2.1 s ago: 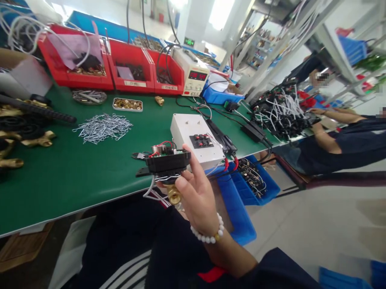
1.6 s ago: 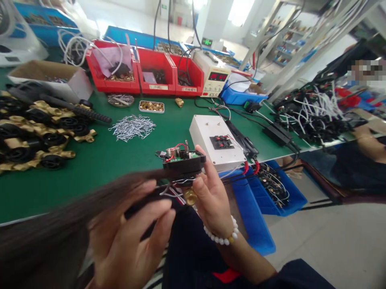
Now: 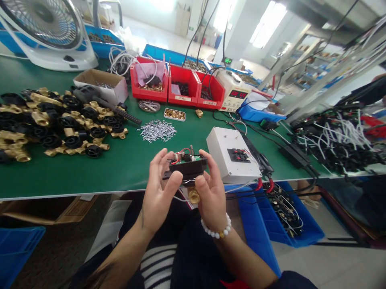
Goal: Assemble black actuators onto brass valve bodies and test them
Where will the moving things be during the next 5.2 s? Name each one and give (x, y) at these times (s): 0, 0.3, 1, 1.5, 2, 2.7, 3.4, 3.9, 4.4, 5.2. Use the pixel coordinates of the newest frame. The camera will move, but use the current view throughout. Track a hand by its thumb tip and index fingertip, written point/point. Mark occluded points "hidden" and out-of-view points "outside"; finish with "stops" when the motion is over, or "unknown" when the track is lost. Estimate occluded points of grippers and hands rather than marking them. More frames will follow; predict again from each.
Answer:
black actuator assembled on brass valve: (188, 169) (182, 176) (192, 188) (193, 191) (195, 194) (198, 197) (185, 179) (184, 180) (181, 176) (174, 178)
left hand: (181, 173)/(174, 153) (187, 184)/(177, 163) (204, 205)/(186, 171) (208, 210)/(189, 173) (207, 215)/(189, 175) (205, 212)/(188, 174) (175, 172)/(187, 169) (172, 172)/(184, 166) (165, 169)/(176, 162) (156, 172)/(178, 174)
right hand: (195, 176)/(198, 151) (225, 129)/(227, 124) (220, 135)/(219, 133) (221, 133)/(221, 134) (220, 133)/(221, 134) (220, 133)/(221, 135) (219, 127)/(224, 138) (219, 127)/(224, 138) (222, 129)/(224, 138) (223, 129)/(223, 136)

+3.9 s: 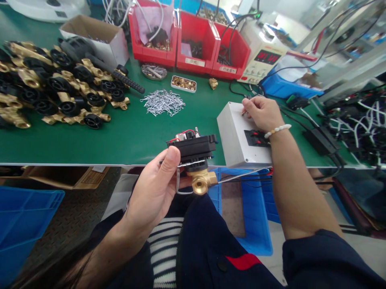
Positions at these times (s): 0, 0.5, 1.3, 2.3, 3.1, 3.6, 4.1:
black actuator assembled on brass valve: (193, 156) (190, 152) (181, 153) (183, 156) (181, 153) (181, 153) (175, 152)
left hand: (179, 144)/(193, 141) (170, 142)/(184, 135) (160, 146)/(186, 147) (162, 148)/(189, 151) (161, 146)/(187, 150) (162, 146)/(186, 149) (162, 152)/(182, 149)
right hand: (238, 97)/(242, 112) (242, 101)/(243, 112) (244, 100)/(242, 109) (240, 106)/(243, 109) stops

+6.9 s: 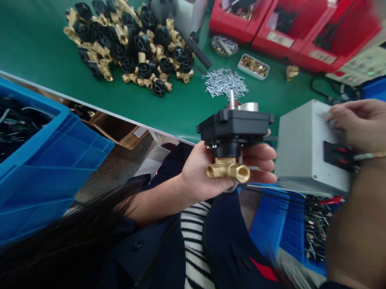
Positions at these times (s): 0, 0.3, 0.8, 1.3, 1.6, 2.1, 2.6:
black actuator assembled on brass valve: (233, 135) (233, 136) (255, 142) (258, 137) (250, 135) (267, 136) (264, 144)
white test cable with black connector: (327, 191) (327, 191) (327, 191) (327, 191) (327, 191) (301, 205) (331, 204)
left hand: (226, 131)/(272, 121) (239, 127)/(275, 125) (225, 125)/(266, 129) (238, 121)/(250, 109) (250, 124)/(235, 104) (275, 125)/(266, 126) (266, 138)/(271, 128)

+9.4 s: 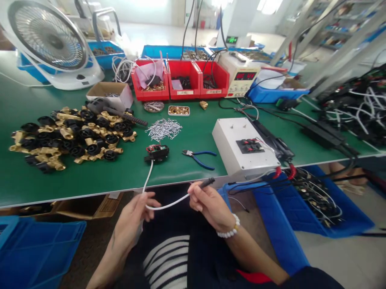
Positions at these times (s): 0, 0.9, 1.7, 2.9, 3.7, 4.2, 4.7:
black actuator with white cable: (157, 153) (149, 153) (149, 153) (163, 157) (198, 181) (205, 186) (207, 190)
white test cable with black connector: (253, 180) (259, 182) (295, 186) (244, 185) stops
left hand: (146, 192)/(148, 194) (201, 194)/(207, 192) (203, 196)/(208, 192) (170, 161)/(155, 147) (196, 195)/(186, 164) (196, 203)/(187, 166) (198, 205)/(190, 168)
right hand: (195, 186)/(188, 191) (239, 174)/(237, 178) (244, 190)/(235, 187) (246, 161)/(242, 170) (235, 113)/(232, 126) (233, 117)/(231, 126) (229, 115)/(231, 127)

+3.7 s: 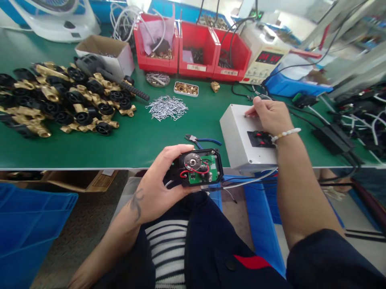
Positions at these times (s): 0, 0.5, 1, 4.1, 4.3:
black actuator with white cable: (197, 169) (200, 174) (205, 178) (159, 138) (159, 138)
left hand: (199, 184)/(193, 148) (199, 193)/(195, 150) (201, 196)/(199, 153) unknown

